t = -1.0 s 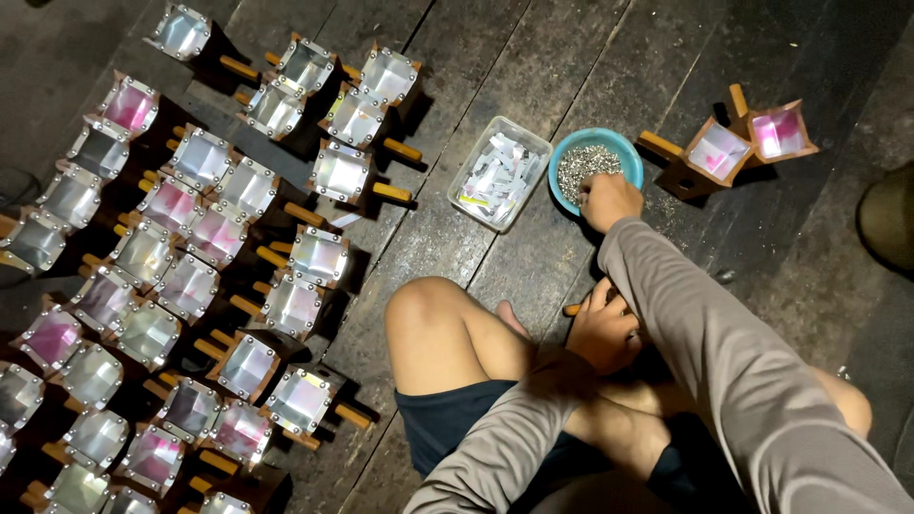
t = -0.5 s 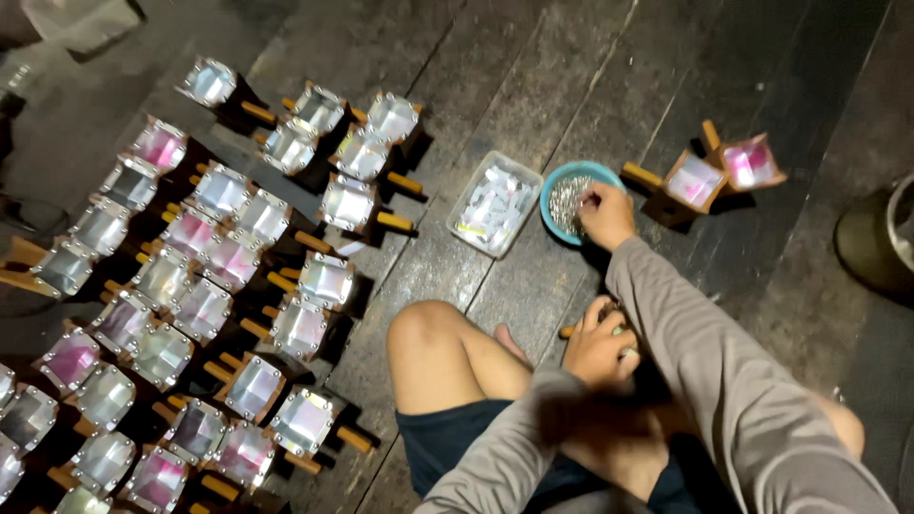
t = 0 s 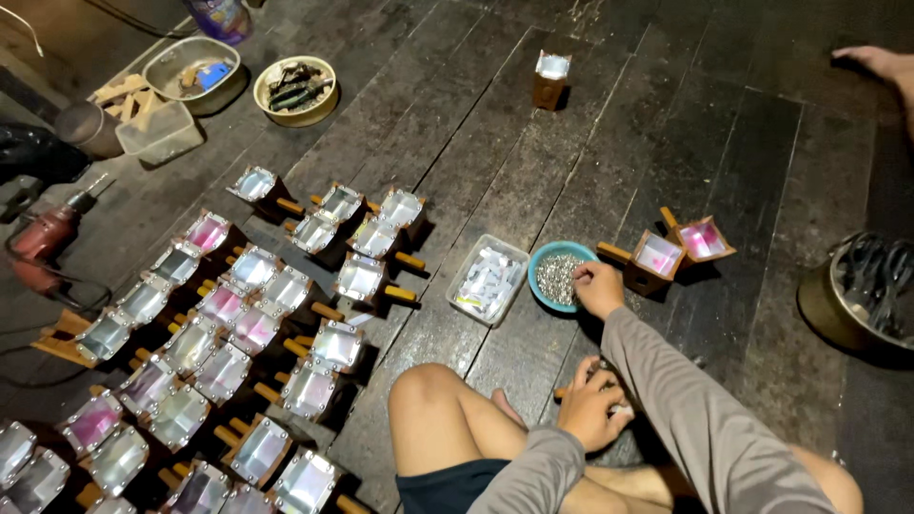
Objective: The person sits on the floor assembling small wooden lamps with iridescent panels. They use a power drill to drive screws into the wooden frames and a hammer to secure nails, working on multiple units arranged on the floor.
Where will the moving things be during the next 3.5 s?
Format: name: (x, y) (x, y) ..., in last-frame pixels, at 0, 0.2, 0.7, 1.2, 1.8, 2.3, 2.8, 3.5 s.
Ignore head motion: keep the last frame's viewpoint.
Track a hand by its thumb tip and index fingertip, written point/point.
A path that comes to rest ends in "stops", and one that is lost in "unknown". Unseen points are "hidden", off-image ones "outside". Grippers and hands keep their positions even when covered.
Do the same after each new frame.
small metal nail: (576, 278) (575, 273) (589, 283) (692, 395) hidden hidden (642, 417) (642, 412)
right hand: (581, 280)/(574, 277) (583, 278)/(574, 276) (584, 288)/(587, 288) (698, 397)/(708, 391) (656, 421)/(659, 413) (653, 433)/(648, 426) (650, 425)/(648, 420) (651, 417)/(651, 410)

